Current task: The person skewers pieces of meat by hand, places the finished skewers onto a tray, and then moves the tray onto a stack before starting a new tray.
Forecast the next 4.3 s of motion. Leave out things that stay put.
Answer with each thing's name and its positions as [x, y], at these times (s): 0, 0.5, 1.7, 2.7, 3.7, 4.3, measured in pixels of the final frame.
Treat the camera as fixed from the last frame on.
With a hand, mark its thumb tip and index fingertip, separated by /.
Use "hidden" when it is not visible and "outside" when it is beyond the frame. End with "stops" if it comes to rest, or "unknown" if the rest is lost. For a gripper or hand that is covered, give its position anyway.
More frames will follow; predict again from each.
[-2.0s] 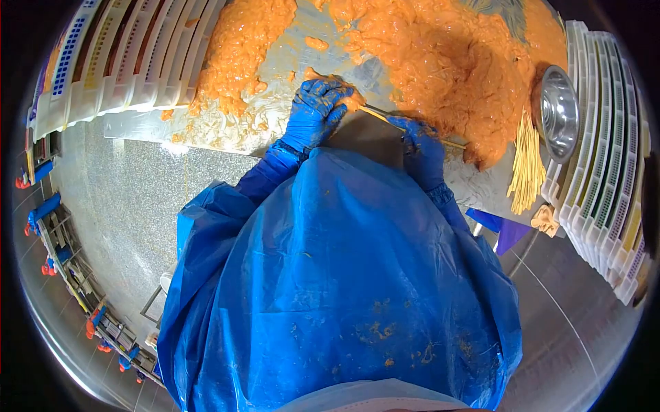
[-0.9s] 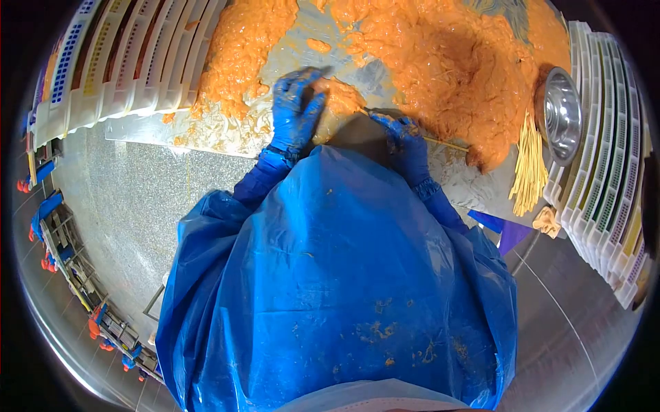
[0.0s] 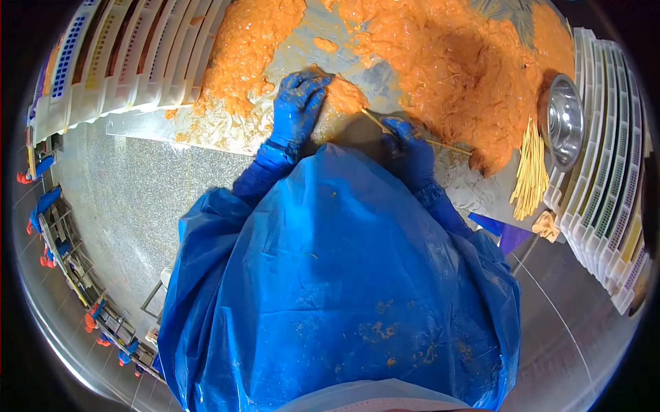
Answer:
left hand: [322, 93]/[327, 81] [326, 91]/[333, 82] [314, 79]/[321, 73] [324, 92]/[334, 86] [322, 99]/[340, 84] [350, 139]/[367, 111]
right hand: [387, 137]/[386, 121] [374, 135]/[370, 123] [364, 141]/[363, 130] [377, 151]/[378, 152] [369, 146]/[373, 147] [368, 139]/[372, 138]

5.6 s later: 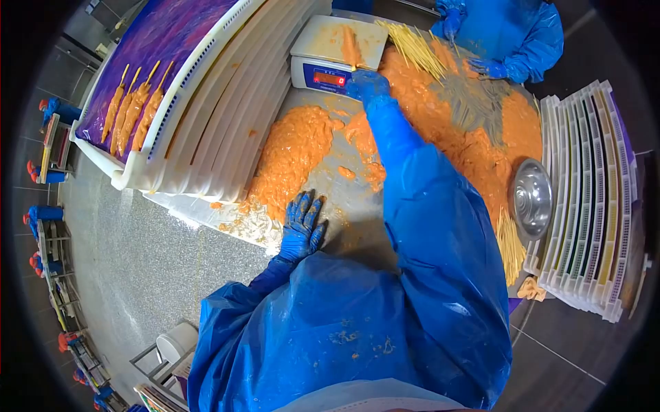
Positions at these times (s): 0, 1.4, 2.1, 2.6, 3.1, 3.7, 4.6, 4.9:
wooden skewer stick: [432, 246] [432, 246] [453, 200] [446, 210] [426, 214] [398, 224] [392, 208] [382, 212]
piece of marinated meat: hidden hidden [413, 173] [408, 173] [383, 201] [369, 218] [342, 213] [350, 215]
left hand: [326, 224]/[322, 198] [407, 166]/[419, 150] [411, 179]/[410, 167] [407, 173]/[411, 167] [378, 210]/[383, 196] [348, 228]/[359, 223] [366, 250]/[374, 224] [356, 251]/[370, 238]
right hand: [354, 69]/[353, 70] [450, 246]/[451, 242] [454, 226]/[447, 221] [448, 234]/[439, 229] [431, 236]/[423, 232] [414, 240]/[411, 234] [408, 232]/[403, 222] [401, 232]/[395, 220]

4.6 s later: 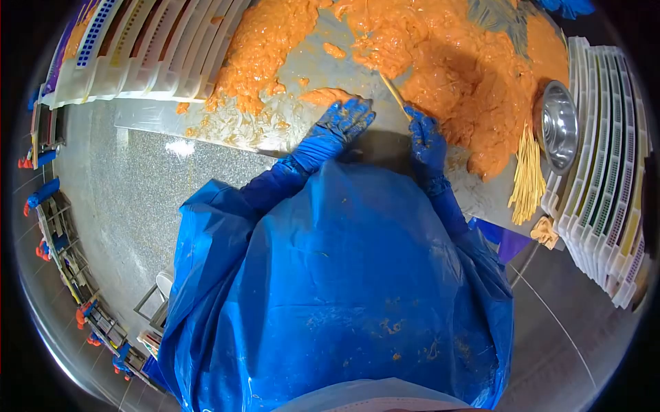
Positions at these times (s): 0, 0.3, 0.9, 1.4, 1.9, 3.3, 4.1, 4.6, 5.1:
wooden skewer stick: [394, 93] [380, 97] [344, 99] [339, 96] [377, 88] [389, 136] [382, 132] [377, 133] [372, 132]
piece of marinated meat: [328, 97] [339, 105] [344, 105] [345, 106] [354, 114] [353, 109] [351, 106] [345, 104] [349, 111]
left hand: [359, 146]/[370, 111] [348, 150]/[365, 133] [344, 133]/[354, 110] [344, 132]/[354, 110] [347, 135]/[355, 111] [353, 127]/[358, 115] [354, 126]/[362, 111] [349, 129]/[359, 117] [330, 107]/[338, 100]
right hand: [414, 125]/[408, 111] [405, 125]/[397, 108] [386, 122]/[365, 107] [380, 112]/[358, 102] [402, 111]/[385, 97] [420, 152]/[414, 146] [402, 141]/[399, 136] [391, 142]/[394, 139] [384, 144]/[385, 137]

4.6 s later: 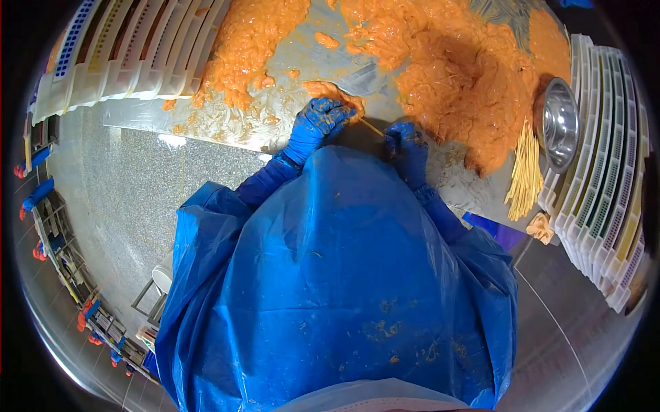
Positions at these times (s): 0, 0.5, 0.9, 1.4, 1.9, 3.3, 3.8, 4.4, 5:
wooden skewer stick: [371, 127] [366, 125] [362, 120] [357, 115] [355, 111] [365, 123] outside stops
piece of marinated meat: [338, 97] [342, 104] [341, 101] [337, 98] [337, 98] [342, 113] outside stops
left hand: [342, 123]/[353, 111] [322, 101]/[330, 93] [327, 103]/[334, 93] [317, 94]/[325, 86] [309, 102]/[325, 93] [334, 138]/[329, 97] [298, 122]/[290, 90] [290, 122]/[286, 91] [289, 126]/[284, 99]
right hand: [386, 136]/[389, 133] [379, 138]/[380, 131] [375, 132]/[378, 127] [368, 128]/[370, 123] [359, 115]/[361, 110] [378, 127]/[376, 121] outside outside outside

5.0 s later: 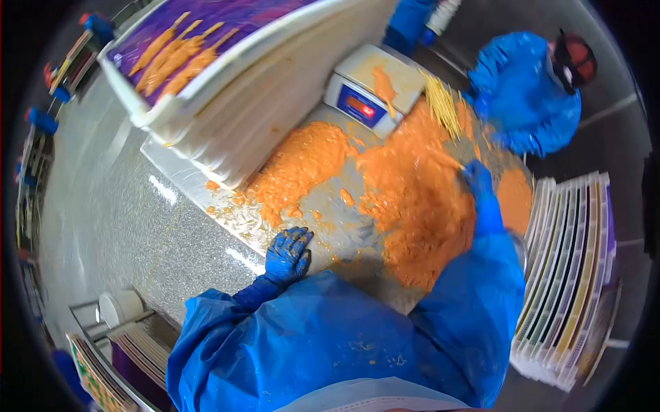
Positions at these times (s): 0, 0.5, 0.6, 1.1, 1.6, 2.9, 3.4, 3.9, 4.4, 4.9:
meat skewer: [441, 158] [340, 57] [236, 26] [142, 47] stops
wooden skewer stick: [391, 109] [391, 109] hidden hidden hidden [313, 232] [307, 231] stops
piece of marinated meat: [383, 84] [383, 84] [383, 84] [383, 84] [383, 84] [343, 247] [352, 253] [350, 248] [353, 249] [345, 248]
wooden skewer stick: hidden hidden hidden hidden hidden hidden [351, 238] [348, 240] [355, 243] [333, 233]
left hand: [308, 254]/[311, 234] [280, 251]/[288, 236] [254, 238]/[260, 220] [175, 194]/[175, 174] [228, 222]/[237, 208] [312, 237]/[312, 232] [334, 257]/[344, 251] [336, 258]/[351, 254] [338, 258]/[351, 253] [330, 256]/[340, 247]
right hand: [463, 170]/[469, 172] [405, 55]/[396, 51] outside/[316, 2] [166, 18]/[177, 17] outside [466, 313]/[468, 313] [372, 260]/[364, 248] [375, 263]/[362, 251] [384, 262]/[374, 254] [365, 249]/[347, 242]

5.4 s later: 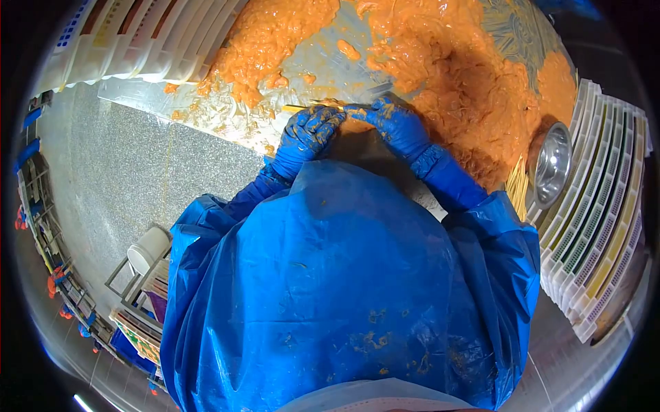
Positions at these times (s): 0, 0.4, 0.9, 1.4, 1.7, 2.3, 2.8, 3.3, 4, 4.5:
wooden skewer stick: [293, 108] [289, 110] [296, 117] [303, 125] [308, 130] hidden hidden hidden hidden hidden
piece of marinated meat: [349, 119] [351, 123] [334, 138] [335, 157] [323, 194] hidden hidden hidden hidden hidden
wooden skewer stick: [334, 104] [326, 101] [371, 103] [415, 107] [403, 112] [372, 85] [381, 98] [386, 94] [378, 99] [415, 145]
left hand: [332, 133]/[342, 115] [332, 135]/[340, 116] [318, 127]/[323, 109] [304, 118]/[314, 104] [302, 136]/[300, 127] unknown
right hand: [376, 120]/[353, 112] [367, 115]/[350, 109] [427, 106]/[414, 89] [429, 140]/[428, 123] [410, 148]/[410, 131] [377, 122]/[382, 109] [382, 120]/[385, 108] [385, 123]/[391, 113] [395, 154]/[390, 134] [422, 182]/[425, 168]

